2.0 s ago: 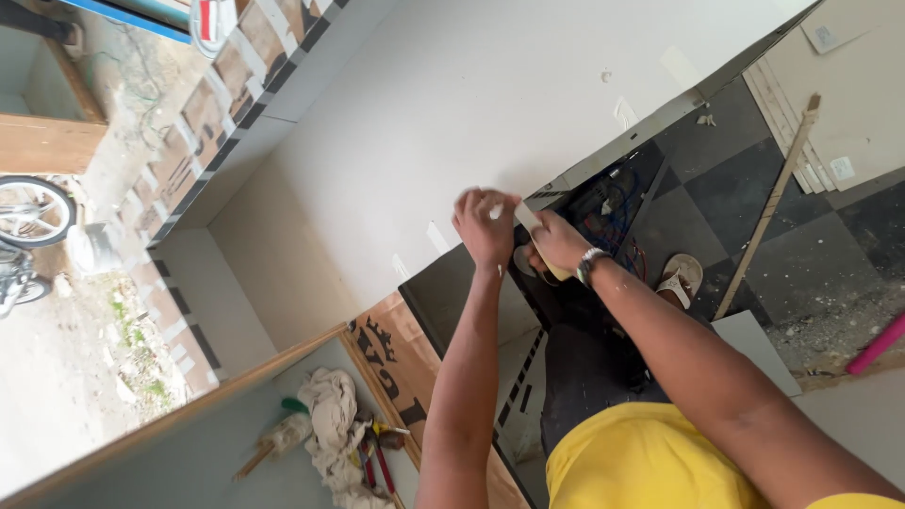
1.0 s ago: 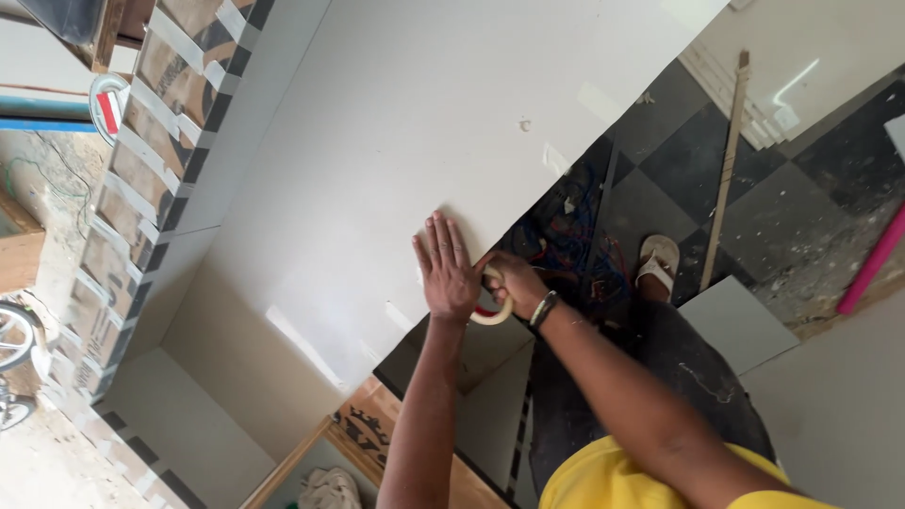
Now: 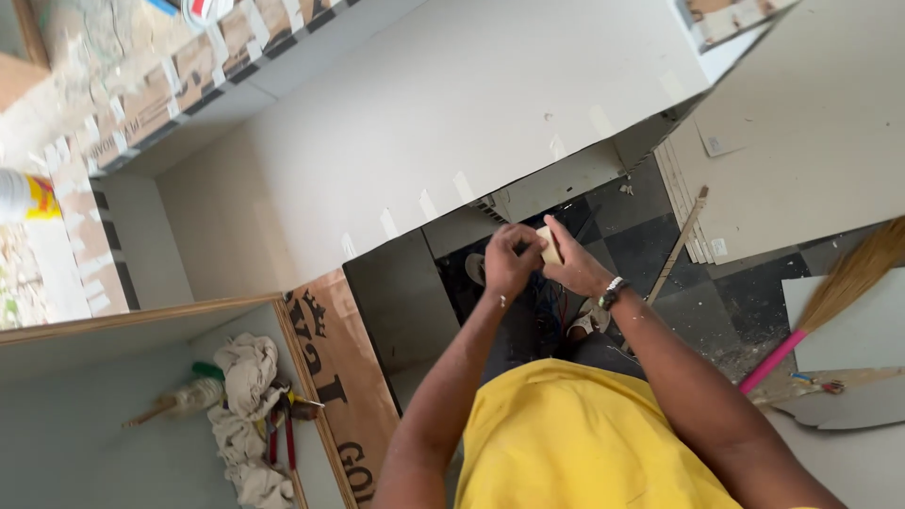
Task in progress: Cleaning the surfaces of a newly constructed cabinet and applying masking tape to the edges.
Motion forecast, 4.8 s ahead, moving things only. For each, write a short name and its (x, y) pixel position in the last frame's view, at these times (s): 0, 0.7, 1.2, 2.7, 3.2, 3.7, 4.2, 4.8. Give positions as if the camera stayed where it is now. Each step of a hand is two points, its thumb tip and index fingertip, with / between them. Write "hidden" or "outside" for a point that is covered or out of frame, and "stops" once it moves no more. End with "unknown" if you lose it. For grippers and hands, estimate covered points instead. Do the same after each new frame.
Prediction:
roll of masking tape: (549, 246) (510, 206) (507, 222) (539, 195) (545, 183) (568, 224) (626, 234) (715, 248)
left hand: (549, 243)/(539, 239) (494, 143)/(474, 137) (510, 177)/(508, 140) (524, 132)/(466, 121) (535, 179)/(526, 145) (521, 165)/(523, 131) (536, 156)/(530, 169) (487, 191)/(492, 199)
right hand: (549, 265)/(551, 213) (516, 189)/(510, 191) (515, 184)/(508, 199) (546, 179)/(533, 179) (548, 167)/(540, 184) (567, 199)/(558, 202) (899, 304)/(879, 303) (702, 229)/(693, 224)

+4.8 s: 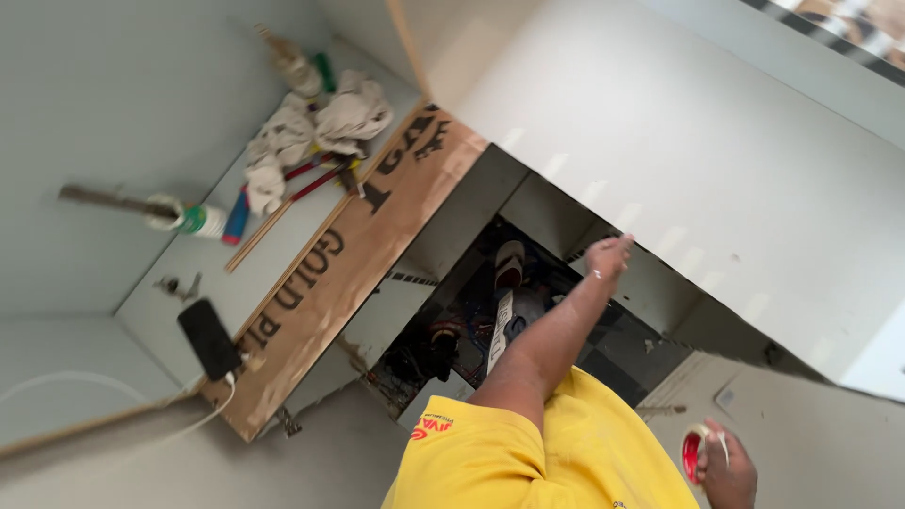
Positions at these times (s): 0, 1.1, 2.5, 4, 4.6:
roll of masking tape: (697, 452) (539, 167) (568, 120) hidden (416, 151)
white cloth rag: (356, 110) (356, 110) (356, 110) (415, 101) (672, 161)
left hand: (632, 236)/(625, 244) (507, 163)/(512, 166) (528, 137)/(527, 156) (420, 110)/(391, 84) (503, 102)/(479, 74)
right hand: (711, 435)/(704, 424) (510, 156)/(484, 141) (541, 147)/(532, 143) (489, 116)/(492, 92) (648, 176)/(668, 143)

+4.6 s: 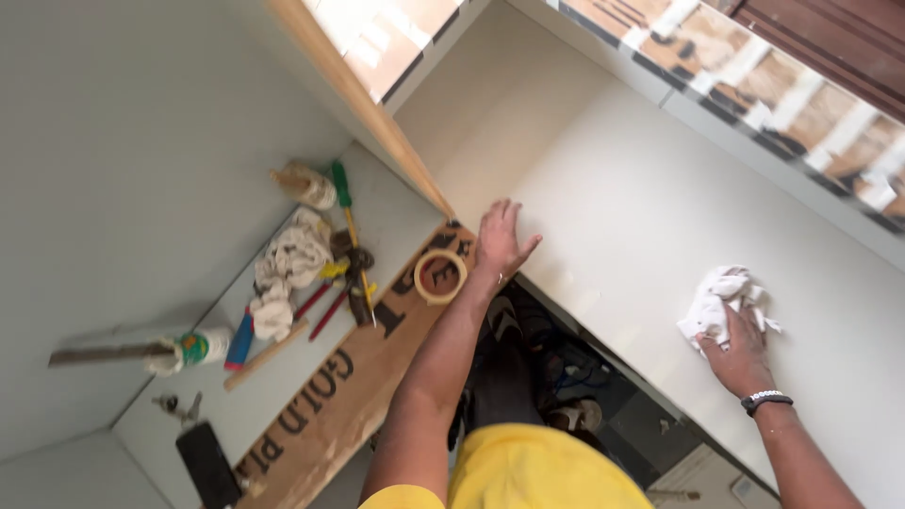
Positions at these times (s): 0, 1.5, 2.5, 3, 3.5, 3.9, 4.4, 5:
white cloth rag: (724, 304) (692, 221) (508, 70) (405, 163) (414, 182) (443, 135) (477, 80) (600, 151)
left hand: (540, 238)/(514, 202) (532, 168)/(504, 140) (527, 164)/(501, 138) (527, 173)/(495, 142) (524, 168)/(495, 142) (519, 164)/(491, 138) (520, 166)/(493, 139) (523, 169)/(501, 140)
right hand: (699, 335)/(724, 300) (682, 231)/(697, 193) (501, 75)/(500, 47) (406, 151)/(396, 122) (420, 172)/(400, 159) (378, 145)/(376, 135) (468, 46)/(478, 35) (616, 128)/(624, 99)

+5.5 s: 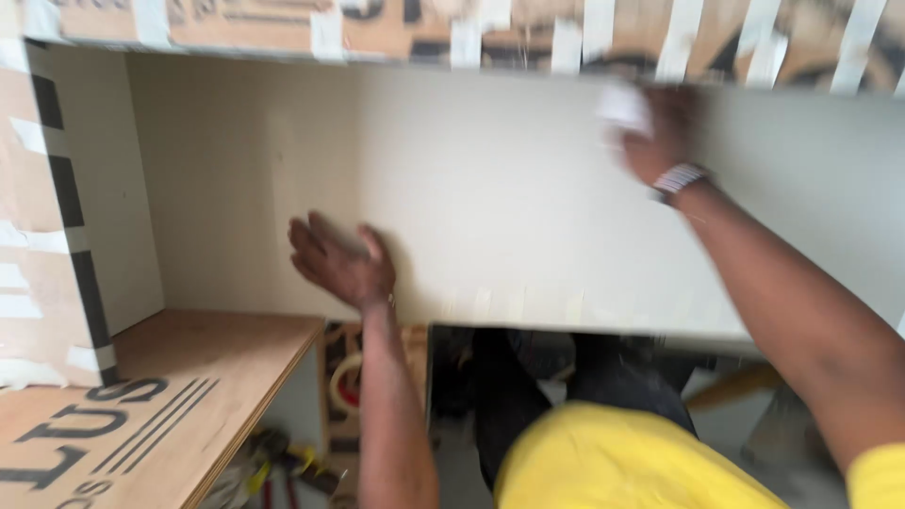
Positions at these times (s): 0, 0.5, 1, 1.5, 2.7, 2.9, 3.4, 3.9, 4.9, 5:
white cloth rag: (624, 112) (663, 164) (790, 280) hidden (876, 162) outside (897, 179) (717, 295) (745, 274) (810, 282)
left hand: (357, 221)/(304, 213) (369, 228)/(311, 217) (709, 192)/(661, 142) (736, 187)/(703, 128) (723, 191)/(693, 135) (722, 192)/(694, 137) (720, 186)/(698, 131) (716, 209)/(695, 158) (641, 268)/(633, 232) (624, 283)/(590, 248)
right hand: (628, 134)/(631, 102) (661, 203)/(660, 167) (748, 301)/(783, 265) (875, 118)/outside (874, 162)/(900, 155) (889, 171)/outside (855, 187)/(897, 163) (701, 314)/(712, 287) (729, 289)/(746, 273) (784, 291)/(806, 283)

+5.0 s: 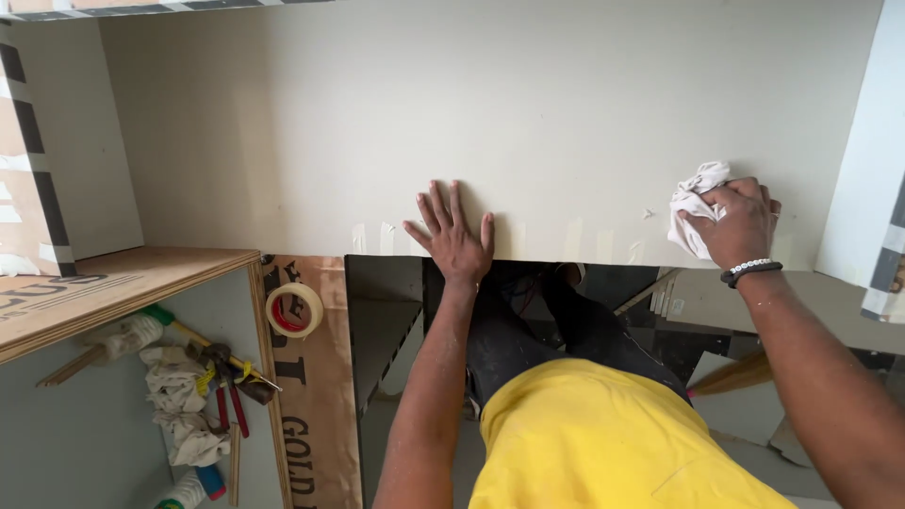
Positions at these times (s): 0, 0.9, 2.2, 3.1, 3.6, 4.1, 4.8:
white cloth rag: (700, 206) (482, 196) (818, 501) (771, 385) (878, 461) outside (659, 458)
left hand: (492, 211)/(459, 180) (394, 233)/(346, 209) (903, 303)/(858, 295) (791, 409)/(771, 361) outside/(842, 438) outside (660, 451)/(635, 439)
right hand: (677, 218)/(696, 207) (476, 215)/(478, 192) (826, 504)/(827, 490) (788, 391)/(784, 370) (874, 440)/(843, 426) outside outside

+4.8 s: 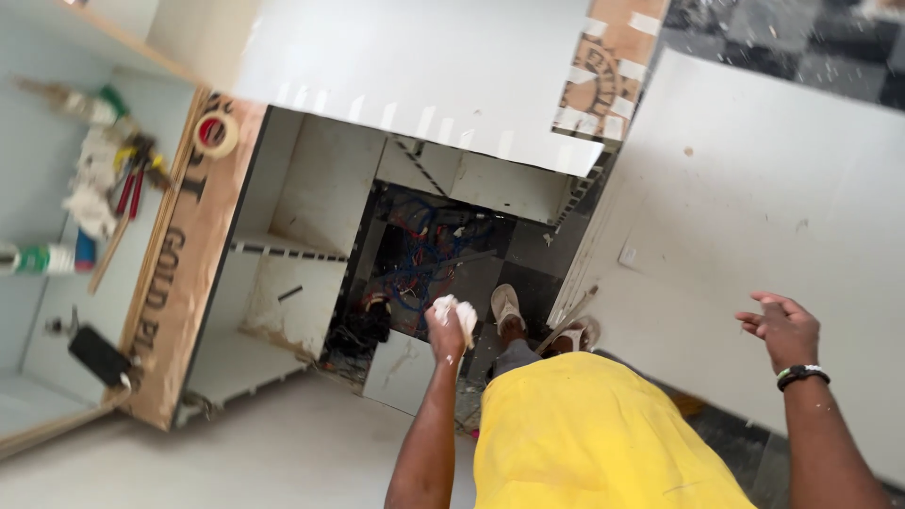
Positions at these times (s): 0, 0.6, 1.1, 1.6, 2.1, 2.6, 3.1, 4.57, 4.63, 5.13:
white cloth rag: (455, 317) (430, 319) (424, 333) (428, 323) (478, 357) (487, 386) (503, 360) (625, 348) (620, 342) hidden
left hand: (454, 303)/(443, 300) (433, 310)/(422, 302) (426, 322)/(412, 319) (431, 313)/(423, 302) (483, 338)/(472, 341) (487, 370)/(473, 368) (513, 346)/(490, 337) (618, 330)/(617, 315) (614, 334)/(605, 311) (450, 279)/(464, 277)
right hand: (761, 297)/(748, 294) (681, 394)/(680, 397) (680, 355)/(682, 357) (681, 417)/(678, 416) (713, 402)/(708, 401) (734, 410)/(729, 411) (716, 426)/(711, 425) (622, 364)/(610, 320) (622, 361)/(605, 319) unknown

